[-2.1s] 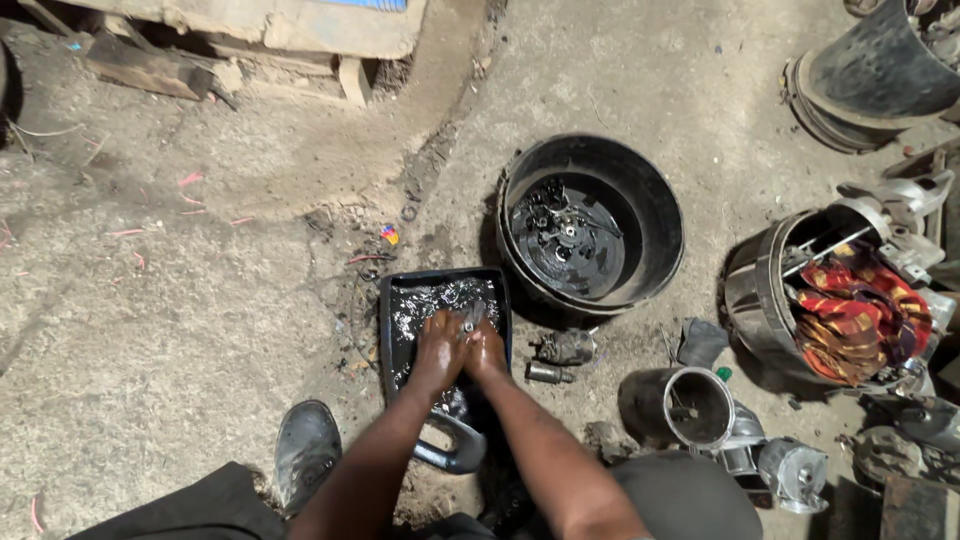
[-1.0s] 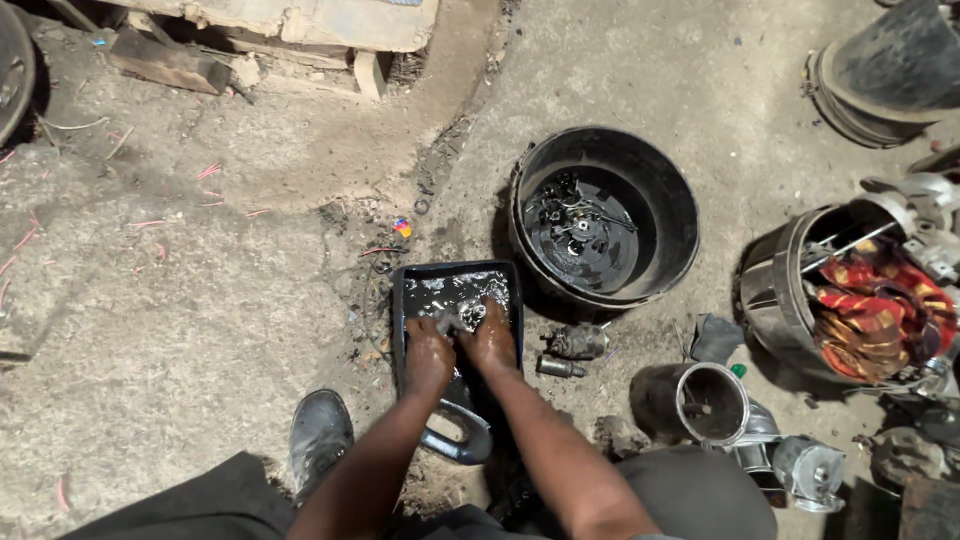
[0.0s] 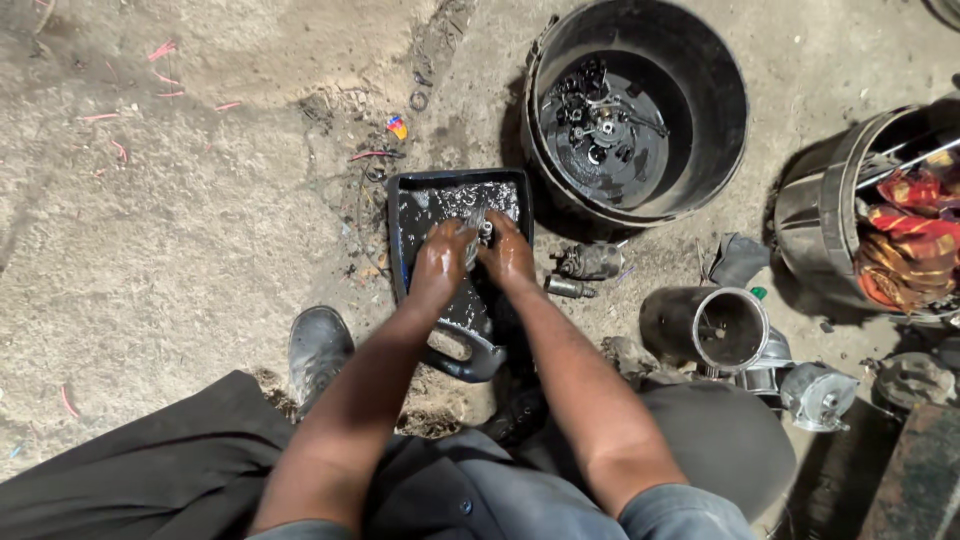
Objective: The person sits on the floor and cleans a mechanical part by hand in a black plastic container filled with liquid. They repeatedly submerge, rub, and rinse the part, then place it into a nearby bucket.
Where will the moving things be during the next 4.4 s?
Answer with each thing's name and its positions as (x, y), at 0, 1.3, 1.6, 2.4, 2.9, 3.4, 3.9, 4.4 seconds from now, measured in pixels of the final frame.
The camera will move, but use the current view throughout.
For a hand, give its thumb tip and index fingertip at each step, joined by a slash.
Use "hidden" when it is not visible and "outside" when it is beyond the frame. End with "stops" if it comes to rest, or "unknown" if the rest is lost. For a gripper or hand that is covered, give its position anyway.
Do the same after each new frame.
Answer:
metal pinion gear shaft assembly: (485, 233) (477, 210) (479, 221) (475, 213) (491, 213) (484, 203) (477, 212) (480, 222)
small grey scrubbing rag: (470, 240) (478, 242) (476, 236) (486, 213) (491, 199) (477, 205) (468, 214) (464, 217)
left hand: (462, 237)/(475, 232) (473, 217)/(478, 203) (484, 198)/(484, 192) (450, 269)/(444, 253) (496, 204)/(491, 183) (475, 184)/(472, 181) (458, 221)/(472, 200) (450, 253)/(454, 241)
right hand: (479, 247)/(487, 209) (466, 220)/(464, 194) (470, 219)/(468, 201) (462, 230)/(463, 189) (466, 212)/(469, 197) (470, 216)/(485, 187) (468, 237)/(484, 194) (491, 244)/(493, 189)

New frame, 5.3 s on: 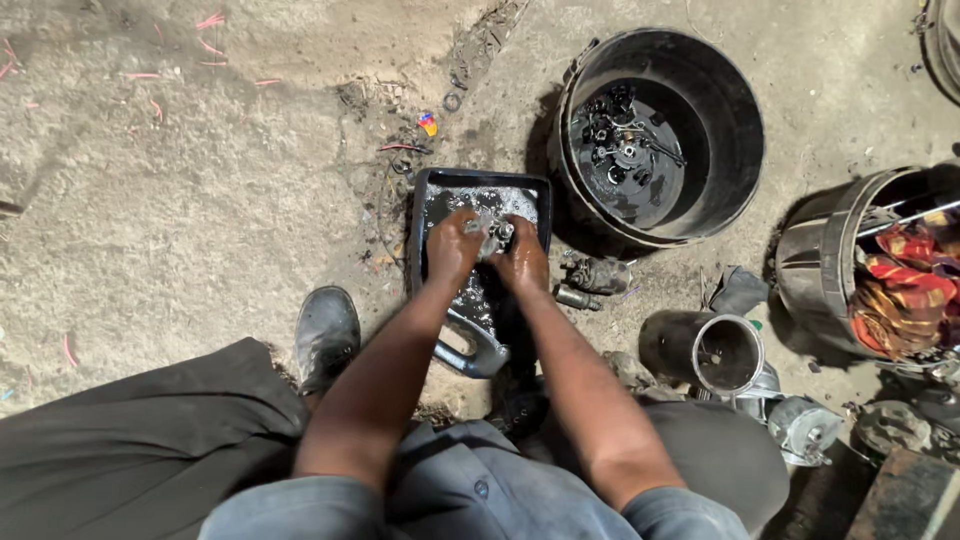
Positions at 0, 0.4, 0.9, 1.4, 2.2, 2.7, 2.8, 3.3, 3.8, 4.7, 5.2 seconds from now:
small grey scrubbing rag: (482, 228) (489, 230) (487, 220) (481, 214) (472, 206) (497, 214) (501, 206) (497, 216) (460, 215) (499, 234) (480, 233)
left hand: (484, 231)/(486, 221) (482, 231)/(487, 221) (477, 229)/(491, 217) (466, 239)/(464, 227) (484, 228)/(474, 207) (510, 216)/(491, 208) (510, 223)/(490, 212) (502, 233)/(499, 201) (470, 219)/(463, 208) (501, 237)/(503, 227) (471, 252)/(478, 241)
right hand: (488, 256)/(510, 216) (485, 259)/(499, 214) (486, 261)/(506, 210) (480, 260)/(510, 214) (490, 227)/(504, 216) (479, 242)/(500, 210) (474, 249)/(499, 210) (472, 252)/(506, 223) (482, 255)/(510, 229) (485, 247)/(506, 223) (482, 258)/(506, 231)

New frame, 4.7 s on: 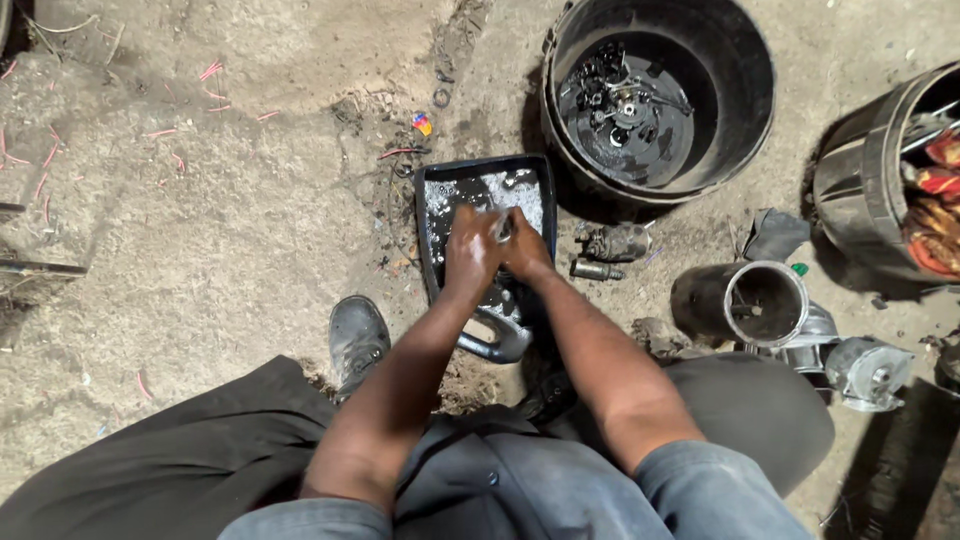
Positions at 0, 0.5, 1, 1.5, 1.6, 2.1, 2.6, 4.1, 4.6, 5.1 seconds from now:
small grey scrubbing rag: (495, 224) (479, 225) (456, 224) (501, 203) (500, 205) (500, 196) (458, 229) (493, 202) stops
left hand: (496, 226)/(498, 216) (474, 246)/(479, 234) (468, 256)/(465, 240) (512, 221)/(499, 220) (507, 221)/(490, 221) (516, 216)/(512, 213) (467, 212)/(471, 219) (510, 215)/(494, 199) (509, 211)/(497, 192) (497, 226)/(494, 211)
right hand: (487, 238)/(505, 211) (485, 250)/(507, 218) (491, 242)/(515, 207) (490, 253)/(520, 209) (494, 252)/(519, 207) (497, 218)/(511, 206) (498, 246)/(512, 208) (489, 248)/(496, 199) (494, 254)/(491, 207) (494, 259)/(489, 218)

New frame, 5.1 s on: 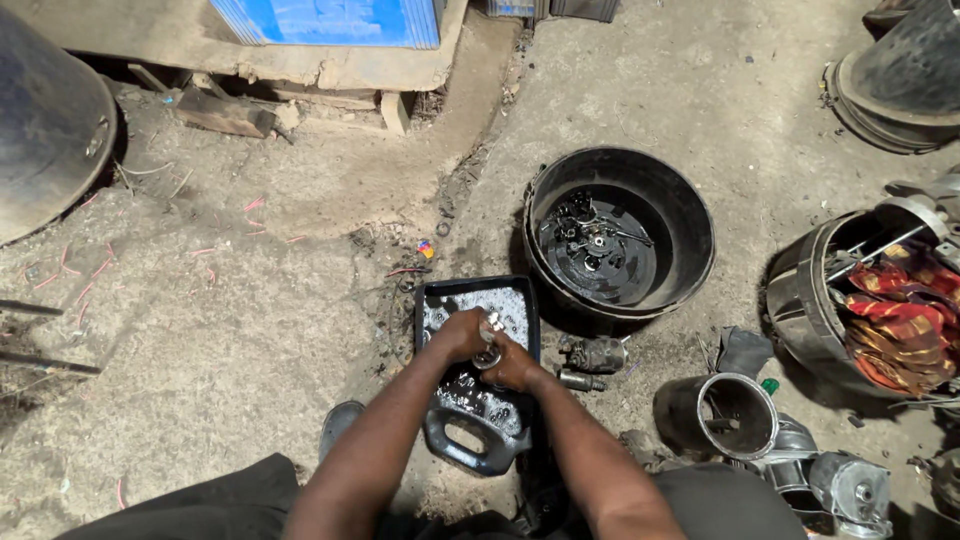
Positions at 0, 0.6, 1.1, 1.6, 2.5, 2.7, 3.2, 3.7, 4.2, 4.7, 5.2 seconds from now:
metal pinion gear shaft assembly: (486, 354) (485, 345) (488, 345) (486, 347) (499, 357) (501, 359) (504, 384) (511, 355) (517, 342) (509, 348) (516, 337)
small grey scrubbing rag: (487, 328) hidden hidden (482, 340) hidden hidden hidden (506, 341) (517, 328) (503, 328) (507, 323)
left hand: (487, 348)/(485, 335) (486, 335)/(475, 328) (489, 334)/(482, 327) (490, 342)/(479, 334) (475, 342)/(476, 324) (478, 358)/(479, 351) (476, 356)/(475, 355) (499, 356)/(506, 349) (509, 355)/(510, 338) (504, 339)/(490, 310) (509, 340)/(503, 314)
right hand: (484, 380)/(481, 342) (476, 370)/(485, 330) (468, 353)/(476, 327) (470, 375)/(471, 342) (490, 378)/(503, 344) (492, 383)/(500, 354) (494, 397)/(499, 364) (490, 364)/(514, 338) (497, 355)/(521, 326) (490, 362)/(524, 329) (498, 342)/(515, 329)

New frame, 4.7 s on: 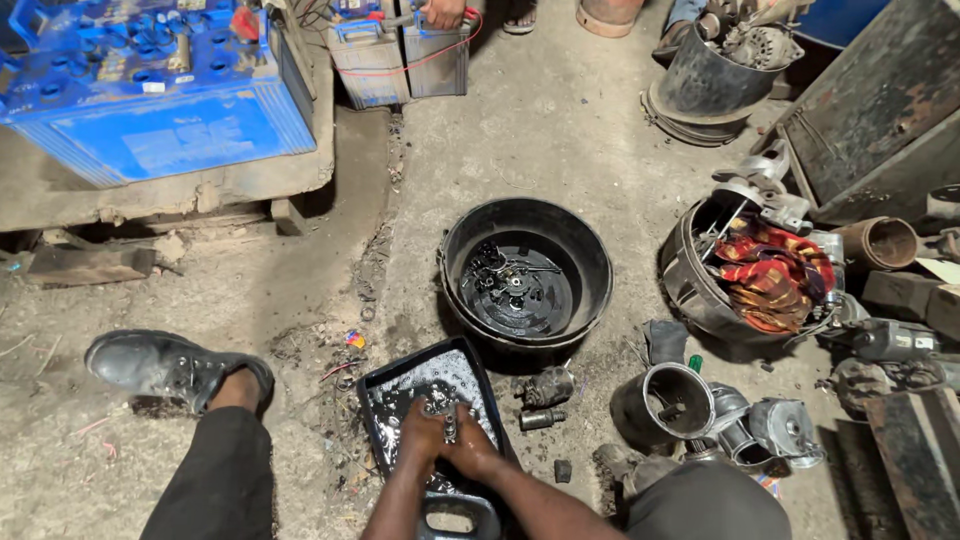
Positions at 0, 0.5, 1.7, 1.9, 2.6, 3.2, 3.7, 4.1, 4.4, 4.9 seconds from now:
metal pinion gear shaft assembly: (449, 424) (452, 410) (447, 409) (441, 416) (437, 432) (454, 439) (456, 451) (451, 449) (445, 458) (450, 451)
small grey scrubbing rag: (437, 408) (438, 402) (441, 400) (431, 406) (420, 415) (415, 422) (411, 427) (438, 430) (439, 438) (446, 433)
left hand: (440, 418)/(419, 394) (445, 418)/(432, 394) (441, 416)/(434, 394) (442, 421)/(423, 399) (426, 431)/(411, 407) (405, 419)/(412, 400) (413, 431)/(412, 430) (452, 436)/(436, 415) (446, 448)/(450, 415) (449, 441)/(442, 420)
right hand: (434, 446)/(456, 400) (436, 423)/(448, 403) (433, 437)/(447, 402) (431, 449)/(444, 407) (432, 467)/(442, 421) (436, 456)/(456, 427) (443, 466)/(457, 439) (437, 483)/(460, 410) (442, 487)/(452, 422) (427, 478)/(460, 438)

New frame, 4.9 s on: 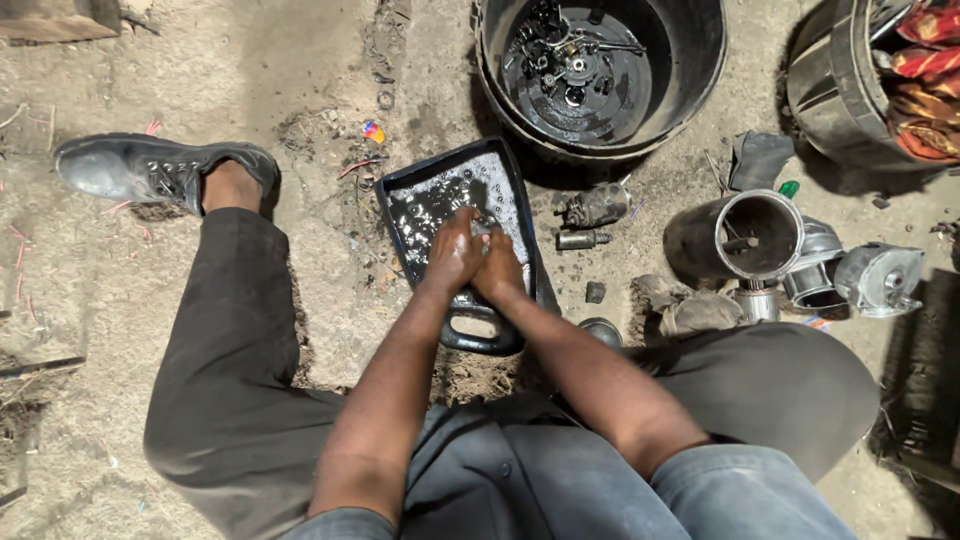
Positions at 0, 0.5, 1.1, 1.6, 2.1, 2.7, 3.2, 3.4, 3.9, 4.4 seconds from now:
small grey scrubbing rag: (477, 228) (438, 238) (460, 244) (444, 238) hidden hidden hidden hidden hidden hidden
left hand: (480, 237)/(473, 213) (439, 238)/(431, 221) (475, 243)/(467, 237) (450, 250)/(450, 238) (480, 233)/(474, 231) (473, 227)/(470, 222) (470, 229)/(469, 219) (472, 229)/(470, 220) (474, 225)/(474, 215) (443, 235)/(452, 215)
right hand: (457, 268)/(493, 230) (469, 281)/(479, 237) (463, 278)/(478, 238) (470, 274)/(490, 236) (470, 278)/(478, 237) (466, 258)/(480, 226) (467, 259)/(475, 227) (467, 258)/(475, 229) (472, 251)/(478, 227) (466, 240)/(475, 214)

